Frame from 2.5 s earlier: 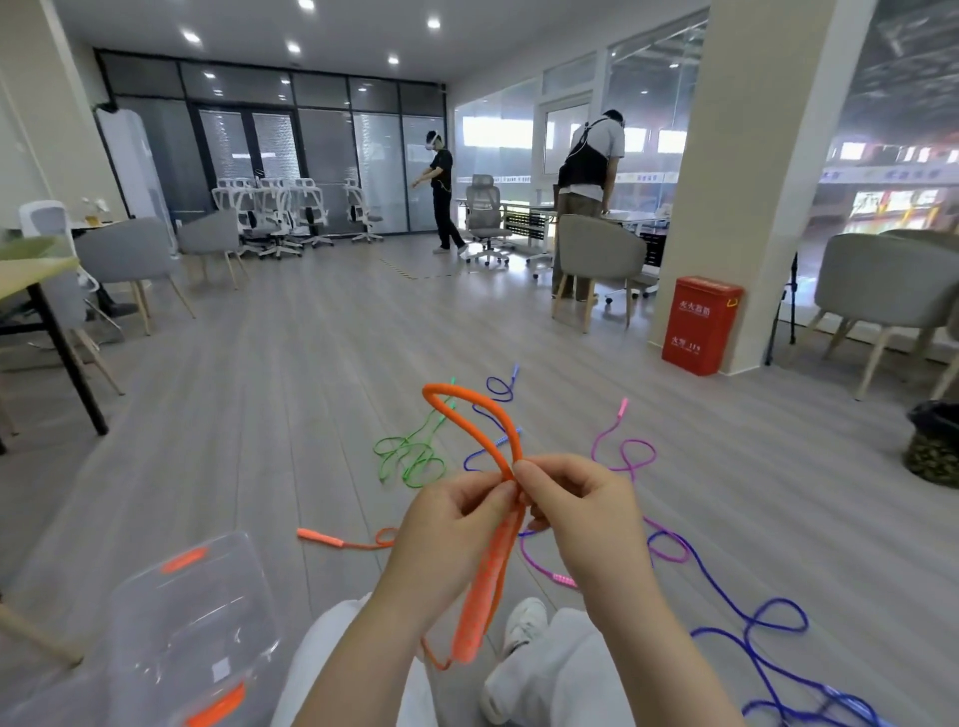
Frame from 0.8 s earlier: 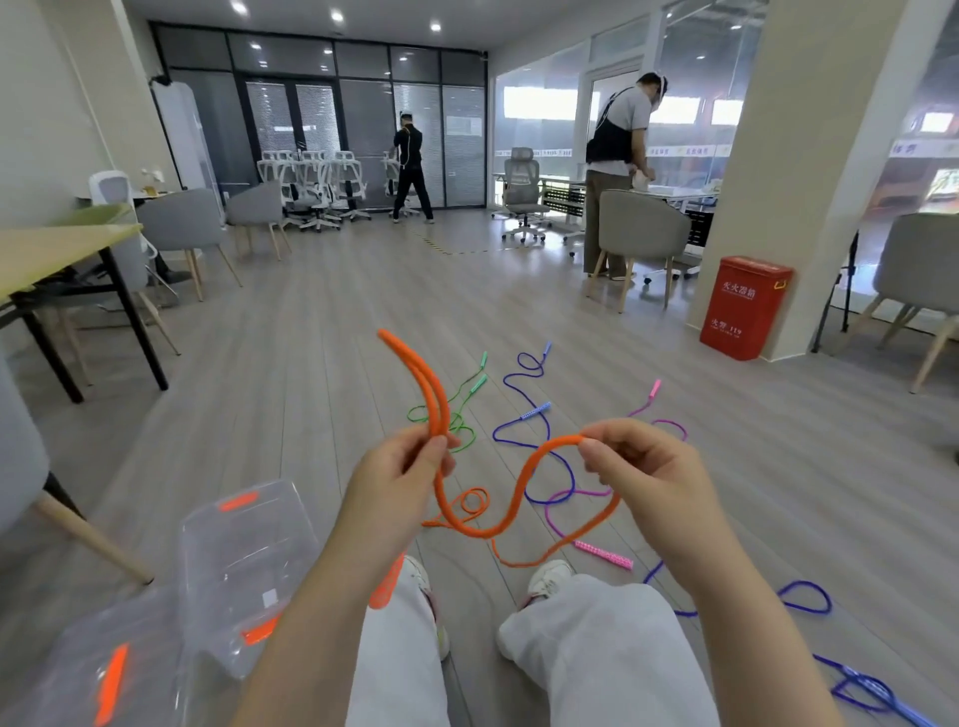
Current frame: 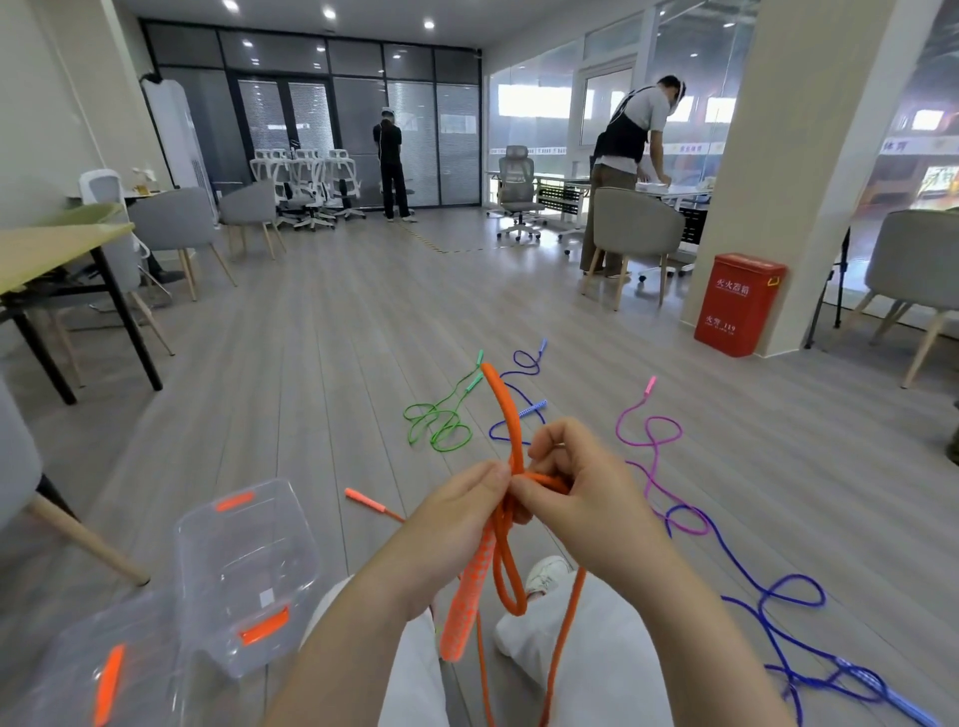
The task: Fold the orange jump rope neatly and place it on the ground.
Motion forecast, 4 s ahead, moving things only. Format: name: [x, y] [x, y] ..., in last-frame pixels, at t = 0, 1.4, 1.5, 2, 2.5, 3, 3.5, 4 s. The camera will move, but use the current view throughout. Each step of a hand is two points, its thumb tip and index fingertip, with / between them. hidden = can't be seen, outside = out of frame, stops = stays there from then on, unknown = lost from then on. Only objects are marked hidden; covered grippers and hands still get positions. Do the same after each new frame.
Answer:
orange jump rope: [506, 502] [448, 480] [466, 487] [515, 493] [514, 497] [429, 469] [366, 485] [389, 493]
left hand: [506, 460]/[533, 493] [432, 437]/[461, 448] [453, 449]/[480, 462] [518, 485]/[540, 472] [514, 496]/[536, 501] [421, 450]/[444, 440] [345, 450]/[364, 439] [372, 452]/[395, 440]
right hand: [513, 481]/[530, 462] [525, 502]/[528, 494] [528, 480]/[531, 479] [535, 444]/[535, 438] [551, 415]/[542, 413] [492, 527]/[474, 502] [419, 598]/[424, 573] [485, 583]/[454, 540]

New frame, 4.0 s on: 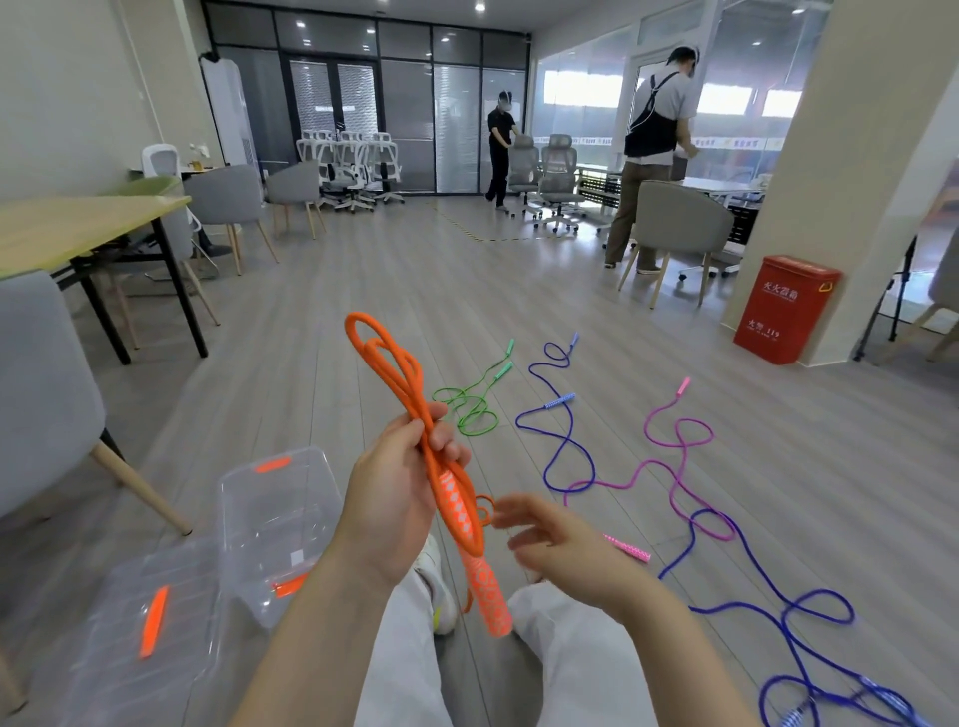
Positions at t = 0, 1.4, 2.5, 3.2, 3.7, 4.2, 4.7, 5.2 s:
orange jump rope: [439, 457] [483, 472] [453, 480] [487, 481] [498, 425] [473, 383] [434, 329] [444, 323]
left hand: [425, 419]/[448, 409] [485, 449]/[497, 461] [449, 442]/[477, 433] [489, 461]/[511, 452] [503, 414]/[520, 402] [478, 374]/[490, 360] [436, 297]/[446, 292] [446, 307]/[456, 306]
right hand: [520, 553]/[492, 510] [539, 454]/[534, 446] [552, 526]/[549, 536] [522, 433]/[520, 433] [509, 388]/[510, 389] [494, 447]/[478, 434] [508, 438]/[512, 438] [520, 318]/[523, 321]

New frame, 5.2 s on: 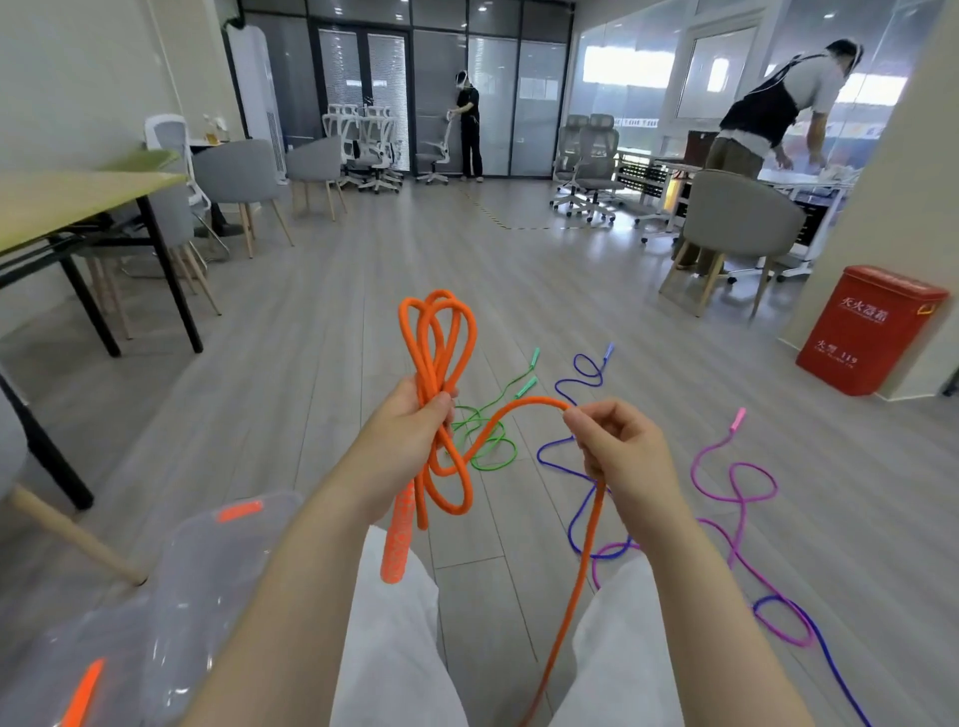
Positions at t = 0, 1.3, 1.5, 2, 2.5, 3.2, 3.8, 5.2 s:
orange jump rope: [437, 420] [474, 402] [445, 394] [470, 430] [505, 425] [502, 416] [454, 412] [489, 433]
left hand: [442, 391]/[460, 390] [477, 385]/[491, 383] [448, 364]/[462, 357] [473, 420]/[486, 408] [512, 420]/[531, 400] [509, 400]/[518, 389] [458, 393]/[467, 379] [503, 403]/[520, 391]
right hand: [567, 413]/[571, 423] [519, 415]/[516, 388] [510, 481]/[503, 472] [513, 442]/[520, 433] [533, 365]/[540, 360] [505, 530]/[491, 514] [556, 443]/[560, 439] [507, 431]/[539, 415]

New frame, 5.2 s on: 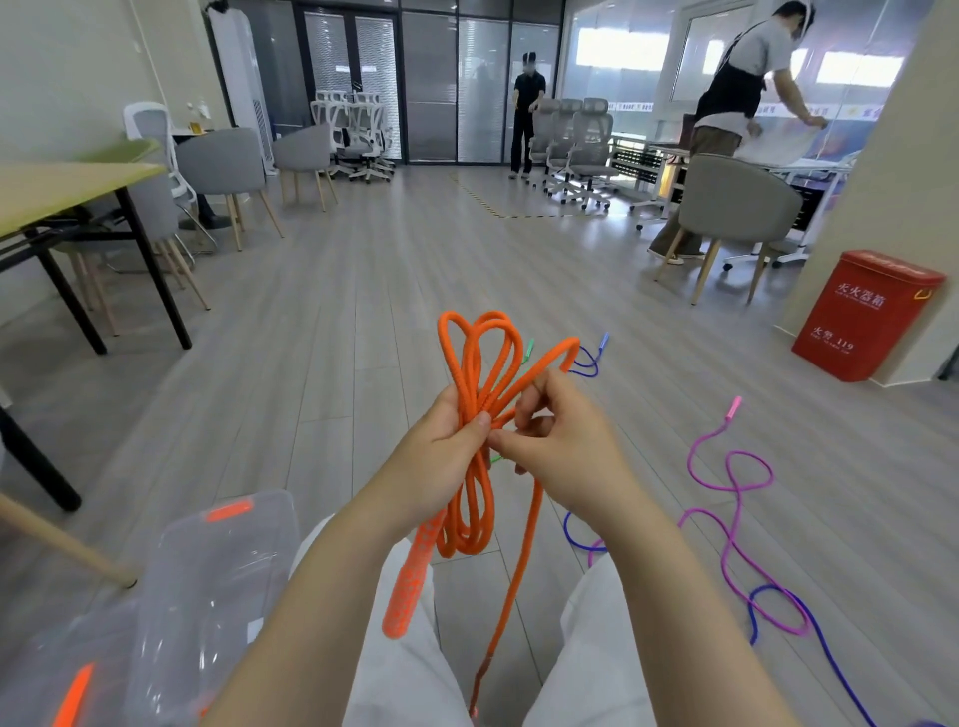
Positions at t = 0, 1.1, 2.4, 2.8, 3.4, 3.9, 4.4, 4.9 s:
orange jump rope: [472, 438] [447, 420] [459, 395] [384, 377] [517, 446] [524, 454] [570, 486] [462, 444]
left hand: [487, 405]/[505, 393] [456, 405]/[464, 390] [466, 380]/[469, 366] [391, 359]/[388, 337] [523, 434]/[535, 396] [531, 449]/[549, 434] [574, 502]/[568, 478] [488, 409]/[475, 398]
right hand: [491, 435]/[525, 418] [528, 468]/[536, 462] [498, 541]/[487, 542] [542, 480]/[535, 490] [580, 373]/[578, 383] [595, 346]/[594, 359] [558, 390]/[575, 394] [478, 382]/[483, 398]

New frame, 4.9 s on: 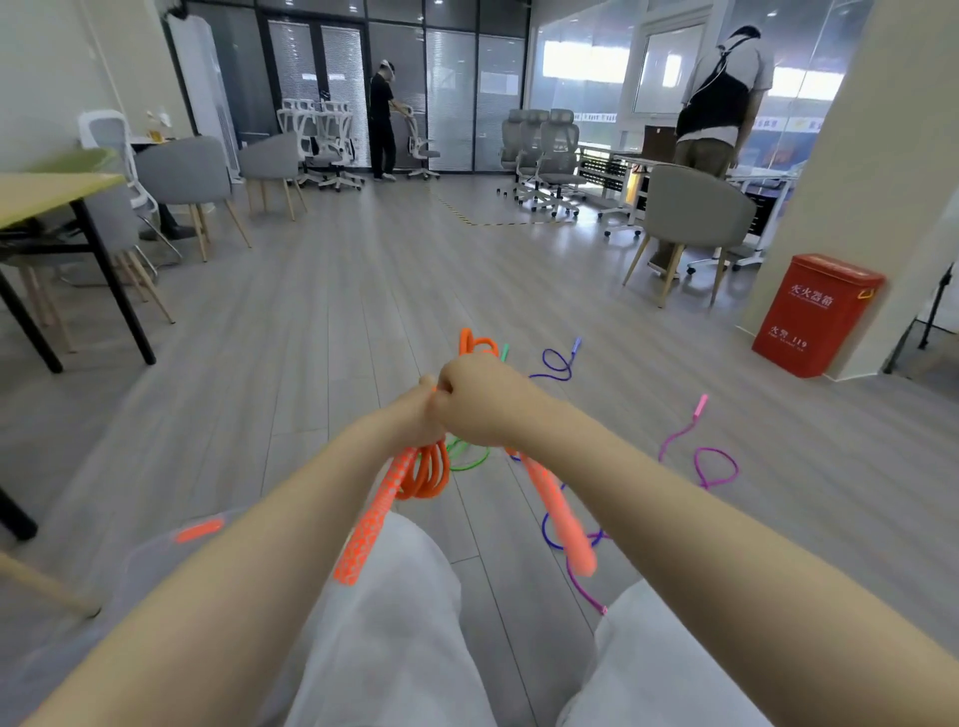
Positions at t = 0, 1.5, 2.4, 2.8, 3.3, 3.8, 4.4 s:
orange jump rope: [435, 450] [450, 432] [503, 412] [506, 414] [499, 404] [499, 421] [492, 432]
left hand: [460, 415]/[448, 405] [471, 421]/[463, 418] [516, 425]/[528, 415] [526, 409]/[549, 413] [519, 387]/[510, 386] [522, 399]/[530, 403] [516, 425]/[511, 419]
right hand: [447, 389]/[453, 405] [475, 411]/[471, 394] [520, 433]/[540, 432] [538, 427]/[515, 435] [522, 479]/[518, 467] [542, 479]/[531, 464] [522, 484]/[520, 475]

